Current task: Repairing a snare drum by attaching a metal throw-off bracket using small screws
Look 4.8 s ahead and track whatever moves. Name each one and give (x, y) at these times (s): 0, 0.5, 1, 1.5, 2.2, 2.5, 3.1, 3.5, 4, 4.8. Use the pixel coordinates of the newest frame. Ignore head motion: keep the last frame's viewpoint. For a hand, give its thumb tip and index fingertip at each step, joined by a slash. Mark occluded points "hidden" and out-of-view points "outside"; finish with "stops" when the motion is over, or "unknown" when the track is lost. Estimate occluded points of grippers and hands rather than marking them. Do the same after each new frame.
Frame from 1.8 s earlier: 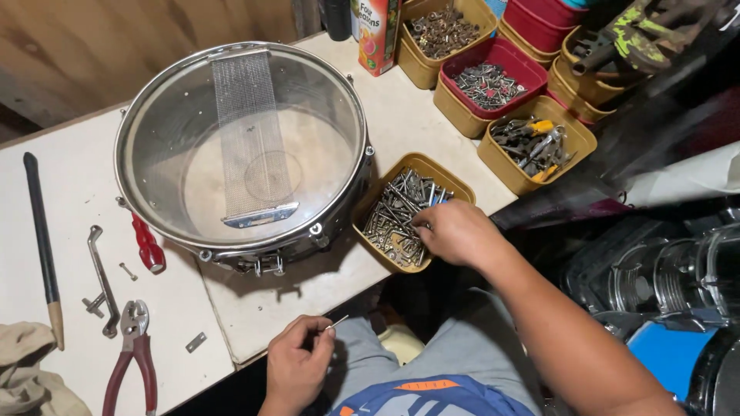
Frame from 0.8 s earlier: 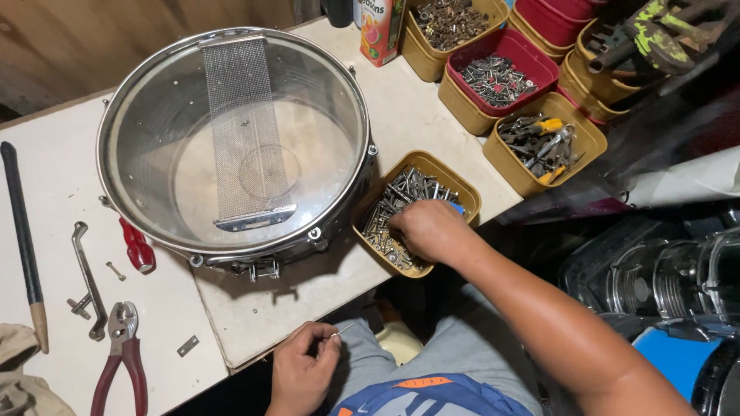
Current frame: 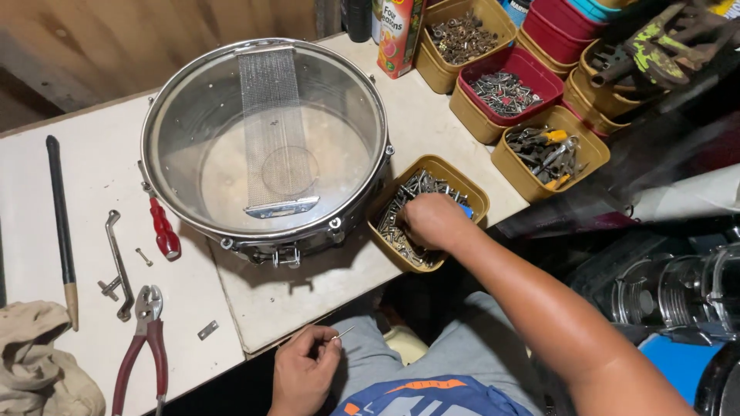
thin silver screw: (342, 334) (338, 339) (320, 329) (356, 317) (358, 311) (367, 309) (356, 311) (345, 322) (347, 328) (329, 333)
small metal nut: hidden hidden hidden (372, 295) (367, 298) hidden hidden hidden hidden (369, 316)
left hand: (335, 341)/(338, 343) (331, 347)/(333, 347) (312, 338)/(314, 333) (352, 323)/(350, 317) (352, 323)/(351, 318) (360, 324)/(360, 317) (357, 327)/(351, 309) (345, 328)/(346, 321) (349, 332)/(342, 330) (329, 347)/(325, 334)
right hand: (414, 224)/(413, 223) (408, 228)/(413, 225) (396, 223)/(404, 224) (379, 288)/(381, 290) (372, 303)/(371, 293) (366, 315)/(364, 308) (358, 308)/(361, 318) (356, 311)/(355, 319) (357, 315)/(354, 315) (374, 293)/(342, 303)

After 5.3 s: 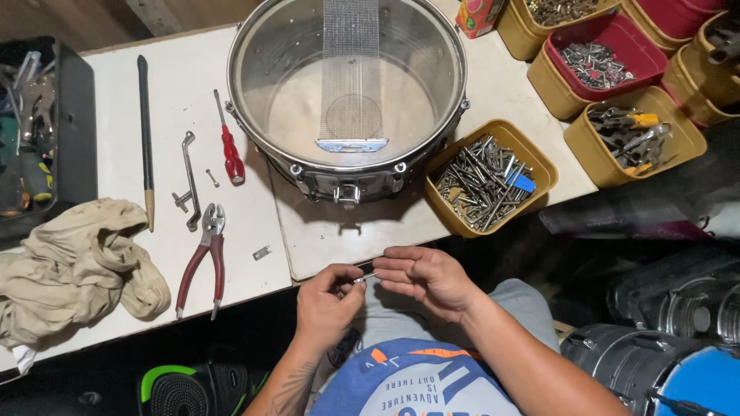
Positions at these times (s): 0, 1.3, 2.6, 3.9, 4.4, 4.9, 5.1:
thin silver screw: (363, 277) (335, 215) hidden hidden hidden hidden hidden
left hand: (360, 285)/(360, 275) (332, 222)/(329, 219) (346, 216)/(329, 203) (343, 214)/(331, 211) (344, 218)/(328, 208) (345, 215)/(330, 210) (345, 214)/(333, 213)
right hand: (403, 272)/(385, 254) (349, 225)/(353, 221) (352, 222)/(349, 213) (359, 217)/(371, 222) (361, 218)/(361, 202) stops

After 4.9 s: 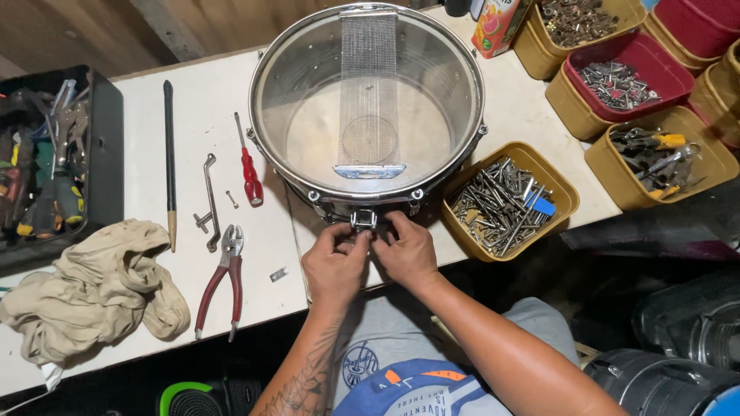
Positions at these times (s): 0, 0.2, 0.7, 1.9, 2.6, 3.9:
thin silver screw: hidden hidden hidden (433, 322) (436, 319) (444, 337)
small metal nut: hidden hidden (379, 249) hidden (444, 321) hidden
left hand: (365, 234)/(350, 229) (364, 233)/(352, 232) (368, 267)/(361, 267) (437, 322)/(438, 312) (442, 329)/(436, 302) (451, 343)/(447, 338)
right hand: (380, 236)/(379, 221) (380, 236)/(380, 224) (383, 240)/(378, 240) (444, 322)/(446, 332) (447, 327)/(447, 330) (450, 336)/(449, 337)

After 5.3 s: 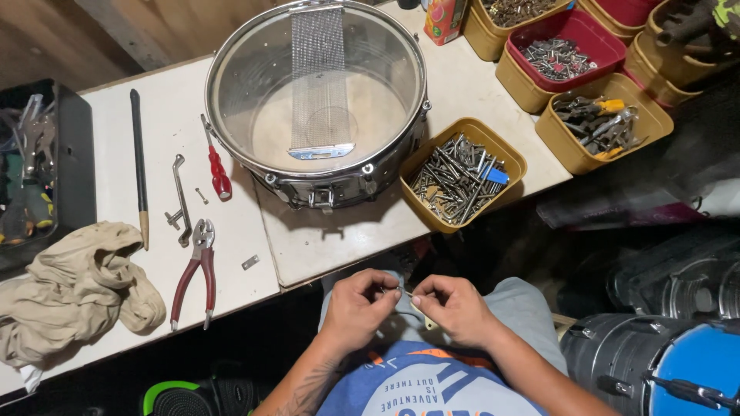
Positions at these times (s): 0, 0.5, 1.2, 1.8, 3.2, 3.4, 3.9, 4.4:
thin silver screw: (405, 291) (401, 300) (395, 313) (384, 313) (396, 291) (397, 292) (397, 292) (388, 299)
left hand: (396, 293)/(397, 285) (382, 281)/(385, 302) (374, 276)/(415, 262) (368, 258)/(408, 248) (400, 294)/(400, 286) (402, 297)/(404, 286) (398, 296)/(397, 291) (373, 291)/(372, 297)
right hand: (414, 301)/(416, 304) (421, 302)/(423, 306) (406, 313)/(410, 321) (390, 323)/(400, 333) (402, 290)/(402, 299) (401, 290)/(405, 302) (406, 291)/(405, 295) (421, 273)/(419, 275)

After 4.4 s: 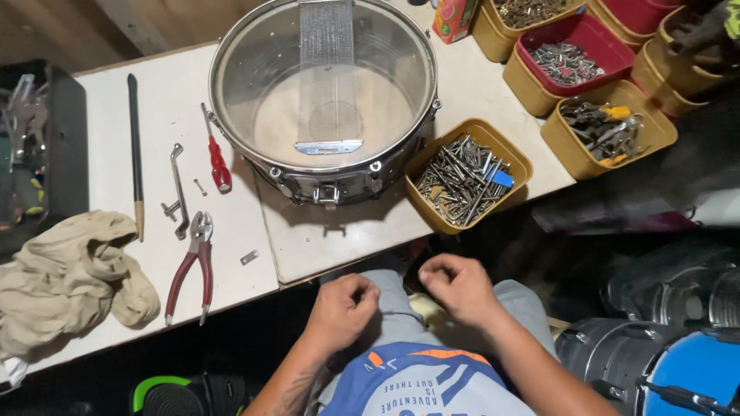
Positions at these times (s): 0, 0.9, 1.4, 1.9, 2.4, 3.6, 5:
thin silver screw: (389, 300) (373, 310) (350, 304) (336, 303) (323, 303) (393, 306) (313, 208)
small metal nut: hidden hidden hidden hidden hidden (434, 204) (332, 237)
metal throw-off bracket: (326, 194) (326, 194) (326, 194) (326, 194) (326, 194) (326, 194) (328, 211)
left hand: (375, 292)/(373, 298) (372, 310)/(375, 305) (354, 307)/(356, 306) (346, 301)/(346, 302) (333, 303)/(333, 305) (387, 307)/(391, 300) (302, 202)/(298, 203)
right hand: (423, 275)/(421, 276) (437, 191)/(441, 187) (436, 184)/(441, 183) (405, 223)/(413, 204) (322, 251)/(320, 240) (435, 208)/(433, 202) (328, 238)/(329, 236)

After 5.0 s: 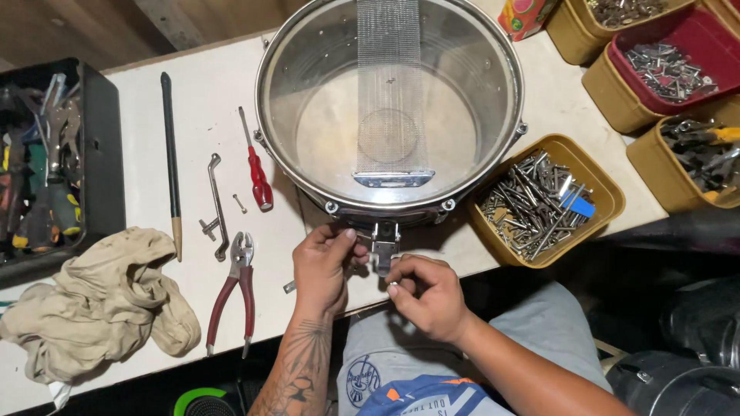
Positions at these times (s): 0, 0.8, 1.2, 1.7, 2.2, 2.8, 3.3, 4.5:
left hand: (352, 231)/(346, 230) (360, 236)/(359, 239) (365, 236)/(363, 240) (369, 236)/(370, 242) (370, 237)/(378, 243) (373, 239)/(364, 252) (370, 249)/(376, 243) (375, 255)/(372, 267)
right hand: (389, 286)/(389, 282) (385, 291)/(386, 290) (384, 292)/(383, 287) (382, 290)/(382, 287) (383, 290)/(383, 286) (383, 289)/(383, 285) (382, 282)/(384, 280) (384, 257)/(402, 267)

